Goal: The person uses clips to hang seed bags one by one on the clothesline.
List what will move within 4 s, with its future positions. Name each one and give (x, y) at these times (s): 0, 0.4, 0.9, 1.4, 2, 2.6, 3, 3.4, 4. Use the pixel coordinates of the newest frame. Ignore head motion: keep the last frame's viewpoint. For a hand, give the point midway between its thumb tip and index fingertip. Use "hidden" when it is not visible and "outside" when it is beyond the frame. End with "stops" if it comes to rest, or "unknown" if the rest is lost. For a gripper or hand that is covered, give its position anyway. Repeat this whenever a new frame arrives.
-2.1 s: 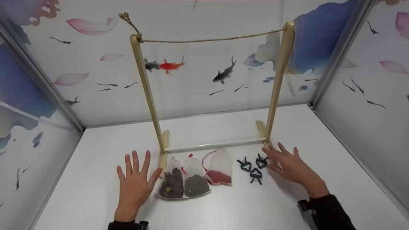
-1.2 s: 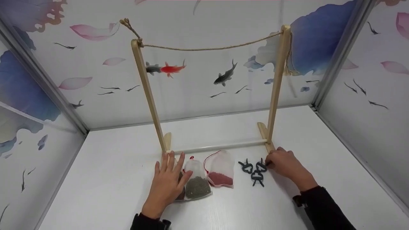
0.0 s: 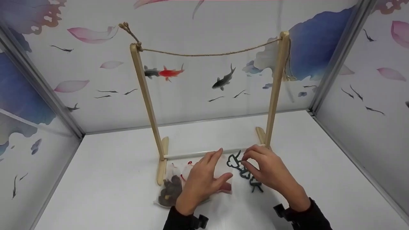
dark green plastic clip: (234, 161) (230, 165) (229, 166) (228, 166) (234, 168) (236, 169) (240, 161) (243, 157) (244, 156)
left hand: (230, 162) (234, 167) (233, 168) (233, 167) (237, 171) (239, 172) (230, 165) (215, 161) (213, 169)

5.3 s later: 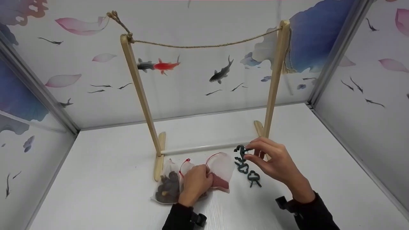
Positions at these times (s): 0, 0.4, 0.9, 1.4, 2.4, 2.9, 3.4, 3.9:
dark green plastic clip: (241, 153) (242, 152) (244, 150) (257, 124) (263, 34) (261, 37) (255, 46) (249, 50)
mesh bag of red seeds: (220, 172) (222, 166) (222, 152) (230, 133) (235, 77) (235, 70) (235, 68) (242, 72)
left hand: (212, 176) (215, 167) (215, 155) (219, 135) (223, 82) (221, 74) (222, 71) (229, 74)
right hand: (248, 156) (248, 154) (251, 152) (266, 124) (270, 24) (266, 28) (260, 35) (252, 40)

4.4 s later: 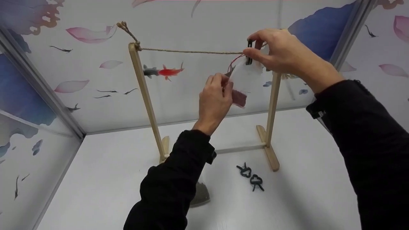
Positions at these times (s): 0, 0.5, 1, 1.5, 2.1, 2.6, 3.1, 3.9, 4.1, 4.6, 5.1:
dark green plastic clip: (257, 182) (257, 182) (257, 182) (257, 182) (257, 182) (257, 182) (255, 181) (252, 184) (250, 186) (250, 188) (241, 183)
left hand: (233, 84) (239, 91) (233, 95) (232, 113) (236, 151) (243, 167) (242, 171) (243, 180) stops
right hand: (250, 49) (249, 53) (255, 52) (261, 94) (261, 145) (255, 172) (258, 182) (259, 187) (259, 188) (260, 191) (250, 185)

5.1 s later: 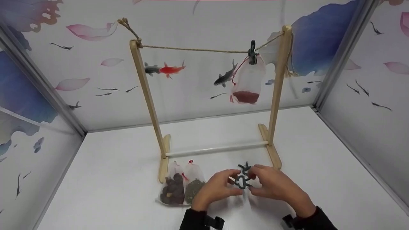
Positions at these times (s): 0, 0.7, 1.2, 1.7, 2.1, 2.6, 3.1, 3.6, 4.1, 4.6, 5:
dark green plastic clip: (243, 181) (240, 181) (236, 171) (240, 172) (241, 169) (244, 169) stops
left hand: (245, 182) (247, 181) (243, 173) (246, 174) (247, 173) (233, 165) (195, 160) (189, 166) (191, 170) (192, 171) (195, 169)
right hand: (252, 183) (250, 182) (247, 171) (247, 172) (248, 169) (253, 167) (254, 169) stops

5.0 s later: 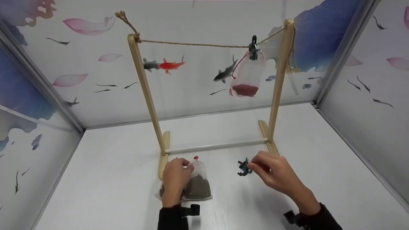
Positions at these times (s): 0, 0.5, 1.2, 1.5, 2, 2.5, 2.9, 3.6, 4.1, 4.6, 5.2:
dark green plastic clip: (244, 167) (244, 167) (245, 167) (245, 167) (245, 156) (240, 118) (237, 66) (237, 51) (226, 56) (221, 53) (220, 58)
mesh bag of green seeds: (197, 181) (202, 177) (205, 171) (205, 157) (214, 150) (210, 122) (211, 100) (210, 83) (217, 83) (219, 82) (220, 83)
left hand: (195, 166) (202, 165) (205, 161) (208, 153) (214, 143) (211, 114) (212, 90) (210, 71) (218, 69) (219, 68) (218, 75)
right hand: (252, 168) (253, 167) (253, 168) (253, 168) (253, 157) (249, 119) (247, 66) (241, 43) (230, 48) (225, 49) (223, 58)

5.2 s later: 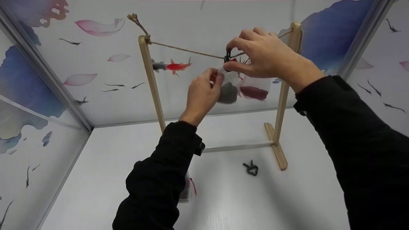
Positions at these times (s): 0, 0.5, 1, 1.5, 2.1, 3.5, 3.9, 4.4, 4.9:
dark green plastic clip: (251, 169) (251, 169) (251, 169) (251, 169) (251, 169) (238, 171) (230, 163) (225, 165) (223, 164)
left hand: (225, 77) (224, 80) (216, 86) (218, 103) (217, 134) (234, 171) (230, 163) (231, 168) (230, 167)
right hand: (231, 60) (233, 61) (243, 80) (249, 122) (255, 158) (249, 169) (241, 163) (237, 165) (237, 165)

